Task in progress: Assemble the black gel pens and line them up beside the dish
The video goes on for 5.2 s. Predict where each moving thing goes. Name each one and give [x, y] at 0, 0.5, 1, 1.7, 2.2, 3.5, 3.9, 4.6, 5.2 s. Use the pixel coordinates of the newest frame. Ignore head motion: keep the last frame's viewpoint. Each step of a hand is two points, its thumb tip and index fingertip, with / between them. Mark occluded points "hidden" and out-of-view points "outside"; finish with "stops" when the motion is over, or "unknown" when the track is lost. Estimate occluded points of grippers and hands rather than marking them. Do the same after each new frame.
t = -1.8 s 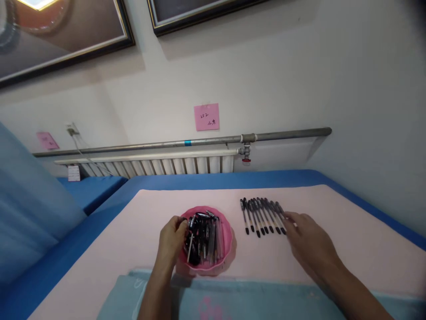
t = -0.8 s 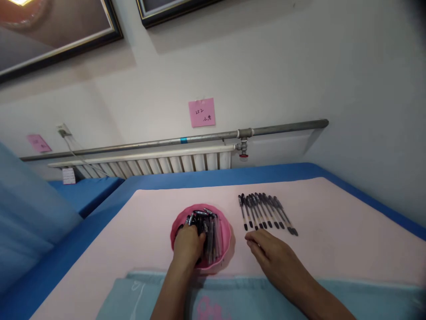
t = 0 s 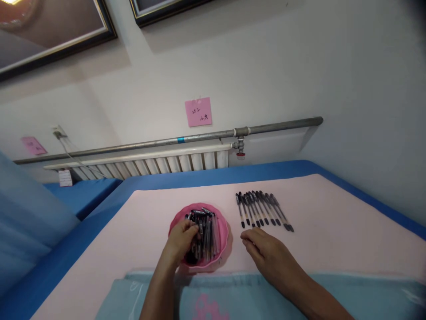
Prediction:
clear-barreled gel pen: hidden hidden [220, 246] [233, 246] [226, 254] [237, 246] [245, 238] stops
black ink refill: hidden hidden [218, 229] [202, 217] [199, 215] [236, 236] [246, 231] stops
left hand: [196, 225]/[199, 233] [203, 240]/[203, 239] [222, 232]/[213, 238] [205, 218]/[204, 217] [200, 215]/[198, 215] [188, 214]/[187, 215] [177, 222]/[179, 223] [185, 251]/[191, 250] [191, 256]/[193, 258]
right hand: [247, 239]/[241, 244] [246, 240]/[240, 244] [234, 243]/[228, 247] [230, 248]/[231, 259] [224, 259]/[227, 269] [234, 235]/[235, 251] [241, 232]/[242, 236] [240, 234]/[244, 238] [240, 235]/[240, 239]

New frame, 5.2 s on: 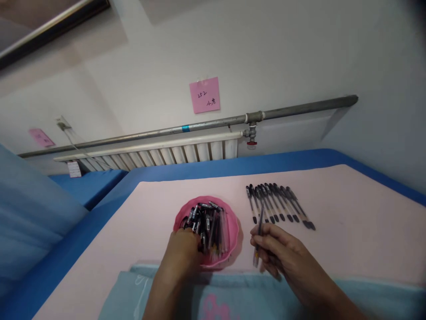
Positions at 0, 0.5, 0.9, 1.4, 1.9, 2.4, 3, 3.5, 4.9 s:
clear-barreled gel pen: [259, 236] [260, 236] [266, 234] [276, 232] [276, 233] [275, 229] [272, 231] [269, 231] [273, 237]
black ink refill: [260, 227] [262, 227] [274, 230] hidden hidden hidden hidden hidden hidden
black pen end plug: hidden [207, 237] [224, 233] [236, 232] [241, 234] [242, 234] [240, 236] [243, 241] [275, 264]
left hand: [198, 253]/[200, 254] [208, 240]/[211, 238] [227, 230]/[221, 227] [234, 226]/[227, 231] [241, 228]/[232, 236] [241, 228]/[238, 228] [239, 224]/[243, 243] [244, 231]/[242, 244] [195, 241]/[201, 239]
right hand: [255, 234]/[254, 238] [256, 234]/[255, 237] [263, 232]/[263, 234] [268, 229]/[265, 228] [270, 231]/[265, 228] [269, 225]/[267, 227] [269, 226]/[266, 228] [267, 224]/[266, 230] [266, 218]/[263, 228]

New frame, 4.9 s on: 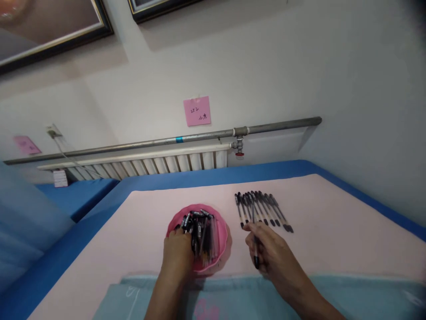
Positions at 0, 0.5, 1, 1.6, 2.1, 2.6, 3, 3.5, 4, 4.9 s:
clear-barreled gel pen: [255, 238] [230, 264] [229, 264] [229, 263] [237, 263] [238, 253] stops
black pen end plug: [257, 262] [249, 302] hidden hidden hidden [243, 280] stops
black pen grip tip: hidden [204, 223] [204, 224] [211, 230] [223, 240] [234, 229] stops
left hand: [187, 248]/[192, 245] [206, 225]/[202, 221] [205, 222]/[200, 220] [211, 223]/[209, 227] [226, 231]/[220, 242] [182, 225]/[182, 228] [182, 245]/[190, 245] [183, 236]/[186, 232] [189, 230]/[186, 226] [181, 238]/[186, 231]
right hand: [249, 221]/[247, 231] [223, 257]/[232, 276] [221, 261]/[232, 278] [221, 256]/[232, 274] [225, 250]/[233, 267] [232, 247]/[240, 258] stops

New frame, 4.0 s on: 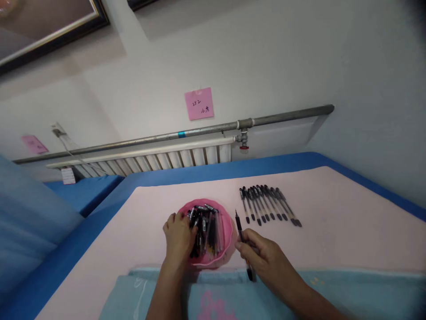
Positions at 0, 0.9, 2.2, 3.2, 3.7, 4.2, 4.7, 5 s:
clear-barreled gel pen: [244, 247] [244, 245] [243, 248] [236, 253] [240, 252] [241, 258] [240, 259] [238, 264]
black pen end plug: [250, 275] [251, 273] [252, 276] hidden hidden [258, 293] [259, 295] [254, 296]
black pen grip tip: [238, 222] [238, 223] [236, 226] [225, 235] [229, 231] [227, 231] [227, 232] [226, 235]
clear and black pen cap: hidden hidden hidden [215, 218] [223, 219] [222, 219] [223, 223] [222, 223]
left hand: [193, 224]/[190, 221] [185, 232]/[190, 225] [186, 233]/[189, 228] [217, 218]/[214, 216] [225, 219]/[221, 218] [221, 216]/[219, 219] [223, 218]/[223, 223] [220, 215]/[223, 222]
right hand: [238, 241]/[248, 251] [238, 242]/[248, 253] [237, 243]/[249, 255] [230, 254]/[241, 266] [232, 248]/[240, 261] [231, 249]/[242, 262] [230, 246]/[238, 264] [228, 249]/[238, 268]

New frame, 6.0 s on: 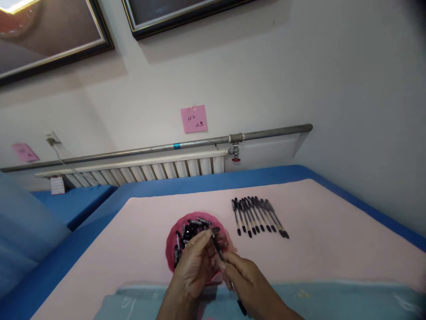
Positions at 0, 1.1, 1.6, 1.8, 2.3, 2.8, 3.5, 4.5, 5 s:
clear-barreled gel pen: [228, 274] [227, 266] [221, 269] [219, 270] [219, 278] [221, 278] [227, 265] [286, 220] [278, 219]
black pen end plug: [242, 308] [241, 299] [236, 304] [233, 305] [237, 311] [238, 312] [240, 296] hidden hidden
black pen grip tip: [216, 244] [218, 240] [214, 245] [212, 246] [207, 252] [209, 252] hidden hidden hidden
clear and black pen cap: [214, 231] [175, 229] hidden hidden hidden hidden hidden hidden hidden
clear and black pen cap: hidden hidden hidden hidden [194, 237] [198, 235] [215, 236] [278, 206] hidden
left hand: [213, 230]/[214, 234] [178, 220]/[178, 227] [197, 246]/[193, 247] [198, 256]/[197, 252] [193, 230]/[191, 227] [198, 228]/[195, 224] [218, 236]/[215, 234] [189, 227]/[188, 225] [182, 223]/[184, 223]
right hand: [219, 261]/[228, 277] [221, 257]/[231, 272] [217, 263]/[222, 276] [215, 264]/[221, 278] [212, 270]/[221, 284] [214, 271]/[221, 286] [221, 256]/[224, 258] [285, 215]/[278, 213] [262, 219]/[256, 216]

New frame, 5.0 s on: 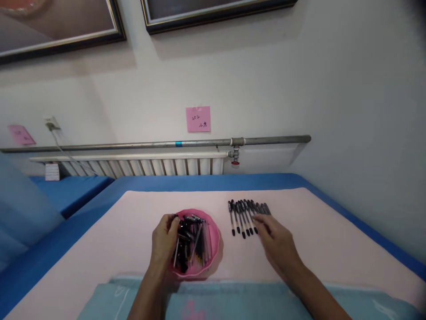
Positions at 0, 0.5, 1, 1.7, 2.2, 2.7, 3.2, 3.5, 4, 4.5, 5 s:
clear pen barrel: hidden hidden [228, 242] [231, 242] [228, 246] [216, 255] [213, 254] [212, 253] [223, 265] [230, 239] [240, 232]
black ink refill: hidden hidden hidden hidden [196, 236] [186, 219] [190, 220] [191, 221] [209, 227] [232, 226] [244, 226]
left hand: [179, 218]/[181, 219] [193, 249]/[192, 252] [219, 249]/[219, 252] [202, 243]/[198, 245] [195, 236]/[196, 245] [195, 221]/[190, 223] [199, 222]/[195, 223] [200, 222]/[197, 224] [210, 232]/[208, 232] [188, 221]/[187, 223] [187, 208]/[187, 214]
right hand: [257, 221]/[251, 218] [234, 238]/[227, 239] [229, 235]/[230, 247] [231, 236]/[233, 247] [227, 241]/[231, 249] [219, 264]/[220, 267] [220, 265]/[220, 269] [219, 264]/[219, 269] [219, 256]/[223, 261] [230, 244]/[231, 239] [237, 231]/[237, 235]

